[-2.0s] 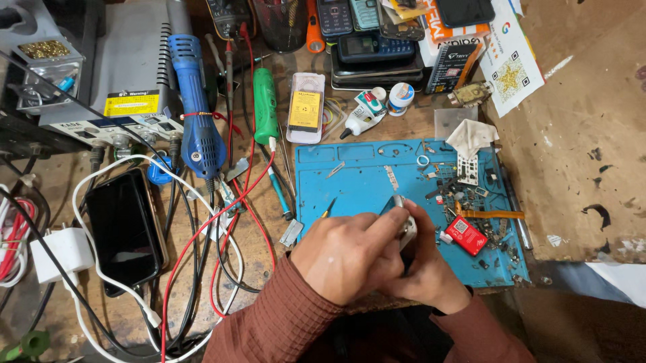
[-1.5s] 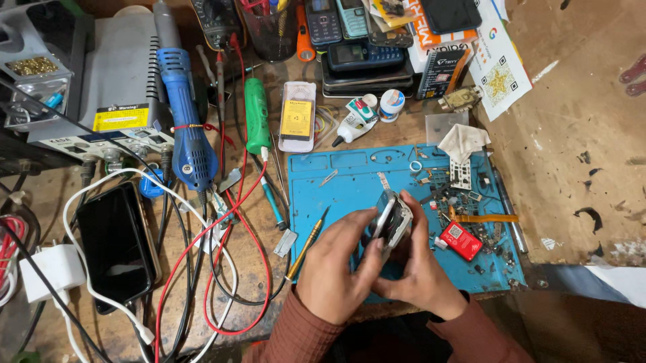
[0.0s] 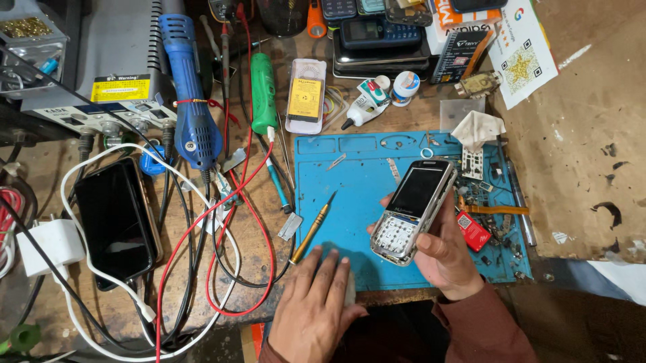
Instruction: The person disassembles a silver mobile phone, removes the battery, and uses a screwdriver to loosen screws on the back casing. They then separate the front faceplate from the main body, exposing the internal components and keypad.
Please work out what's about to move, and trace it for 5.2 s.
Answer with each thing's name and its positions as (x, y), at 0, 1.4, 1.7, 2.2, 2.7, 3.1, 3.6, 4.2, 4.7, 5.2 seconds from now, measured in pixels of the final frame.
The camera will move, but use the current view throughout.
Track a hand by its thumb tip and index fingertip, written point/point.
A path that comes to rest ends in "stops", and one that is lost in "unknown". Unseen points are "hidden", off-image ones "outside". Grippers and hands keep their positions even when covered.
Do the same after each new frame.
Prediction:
silver phone body with black screen: (414, 212) (407, 223) (406, 223) (413, 231) (416, 230) (421, 231) (419, 232) (420, 228) (415, 228) (414, 230)
silver front faceplate: (412, 210) (403, 220) (396, 215) (334, 206) (329, 232) (327, 221) (334, 223) (332, 218) (330, 221) (330, 224)
blue and gray rubber keypad: (347, 285) hidden hidden (361, 244) (361, 244) (361, 244) (369, 248) hidden hidden (323, 253)
gold precision screwdriver: (313, 230) (313, 230) (313, 230) (313, 230) (313, 230) (324, 213) (309, 228) stops
left hand: (361, 311)/(345, 260) (408, 278)/(374, 221) (383, 263)/(360, 216) (311, 251)/(322, 218) (310, 259)/(308, 231) (337, 250)/(319, 223) (368, 264)/(372, 228) (367, 255)/(376, 224) (318, 251)/(318, 206) (331, 281)/(319, 247)
right hand: (420, 238)/(420, 172) (415, 257)/(418, 170) (412, 263)/(412, 173) (441, 249)/(414, 167) (444, 226)/(395, 193) (478, 204)/(401, 192) (477, 202)/(402, 193) (478, 197)/(402, 191) (472, 200)/(398, 191) (469, 203)/(397, 193)

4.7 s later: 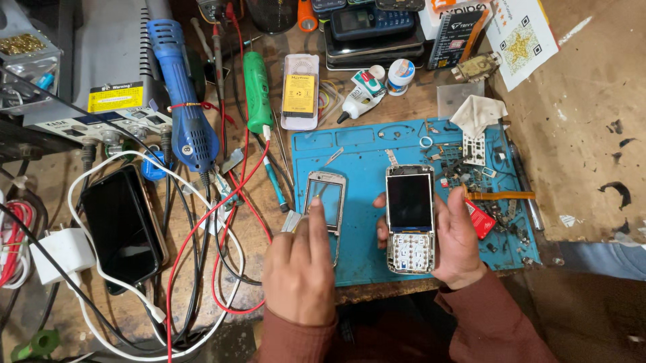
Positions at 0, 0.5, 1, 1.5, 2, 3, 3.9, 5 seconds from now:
left hand: (314, 249)/(310, 204) (329, 277)/(315, 245) (335, 280)/(318, 256) (311, 263)/(300, 261) (336, 263)/(331, 245) (351, 255)/(315, 225) (351, 254)/(310, 229) (349, 265)/(327, 239)

